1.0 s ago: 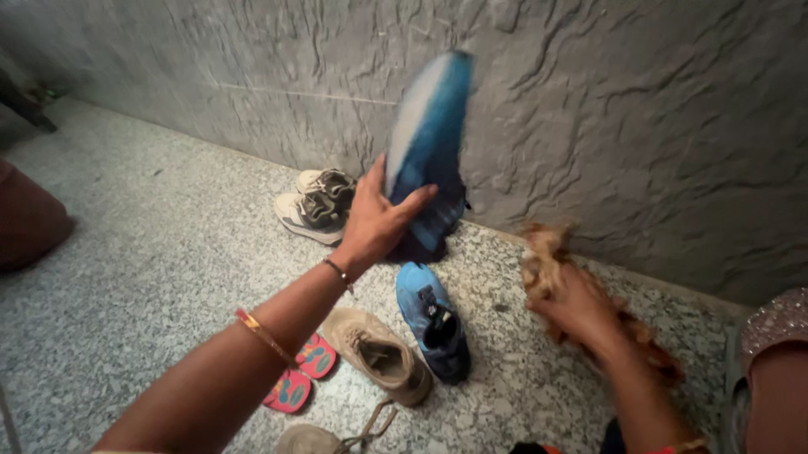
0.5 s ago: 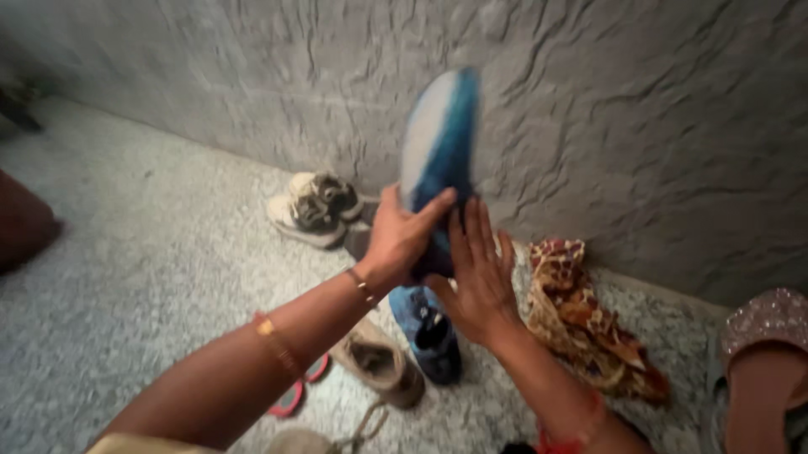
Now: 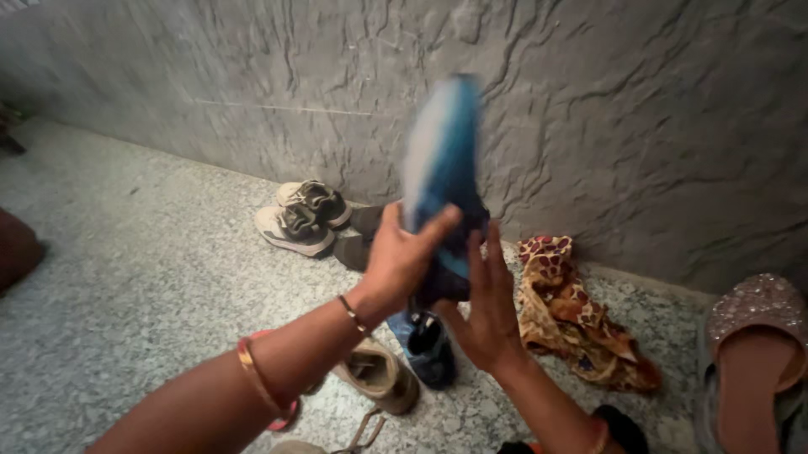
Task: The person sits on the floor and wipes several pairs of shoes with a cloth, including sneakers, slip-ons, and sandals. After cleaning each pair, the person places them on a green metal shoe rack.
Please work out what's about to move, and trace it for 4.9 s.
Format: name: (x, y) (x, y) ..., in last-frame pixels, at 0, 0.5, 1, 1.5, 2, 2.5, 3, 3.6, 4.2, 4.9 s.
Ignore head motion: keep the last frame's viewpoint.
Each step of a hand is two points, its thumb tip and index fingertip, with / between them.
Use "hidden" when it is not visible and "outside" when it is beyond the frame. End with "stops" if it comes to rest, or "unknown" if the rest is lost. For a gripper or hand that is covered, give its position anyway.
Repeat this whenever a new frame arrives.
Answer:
blue and navy sneaker: (446, 183) (422, 214) (477, 265) (461, 281) (477, 245) (475, 238) (458, 220) hidden hidden hidden
blue and navy sneaker: (425, 343) (425, 343) (425, 343) (407, 315) (418, 254) (419, 253) (401, 335) stops
left hand: (448, 208)/(430, 204) (398, 210)/(444, 225) (427, 374)/(422, 342) (414, 368)/(417, 341) (415, 330)/(418, 324) (415, 325)/(422, 317) (426, 327)/(421, 302) (795, 234)/outside unknown
right hand: (438, 293)/(482, 225) (420, 328)/(433, 274) (474, 316)/(495, 295) (462, 338)/(479, 324) (467, 312)/(487, 301) (466, 307)/(487, 299) (458, 299)/(484, 287) outside unknown

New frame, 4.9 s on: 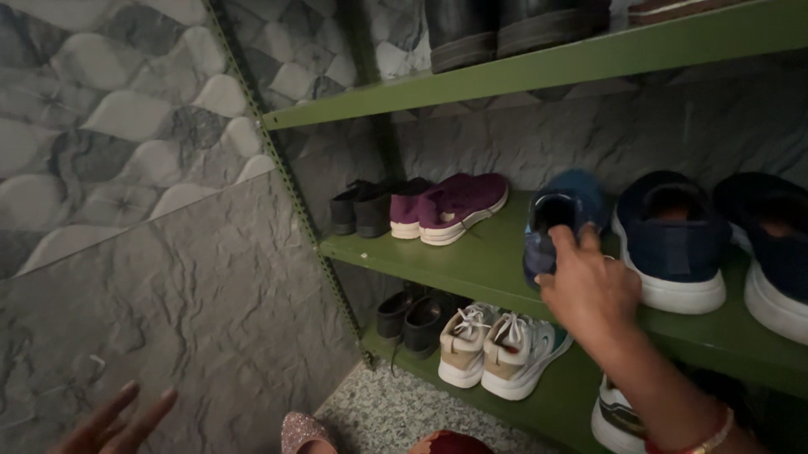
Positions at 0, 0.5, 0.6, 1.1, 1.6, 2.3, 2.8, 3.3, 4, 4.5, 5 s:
blue and navy sneaker: (563, 221) (570, 217) (570, 216) (599, 215) hidden hidden hidden hidden hidden hidden hidden
blue and navy sneaker: outside outside outside outside outside outside outside outside outside outside (95, 311)
left hand: (153, 426)/(172, 401) (95, 422)/(114, 400) (93, 426)/(73, 398) outside/(79, 417) outside outside outside outside unknown
right hand: (543, 280)/(563, 234) (548, 263)/(574, 213) (552, 262)/(578, 212) (502, 268)/(524, 219) (243, 423)/(229, 413) outside outside outside outside outside outside

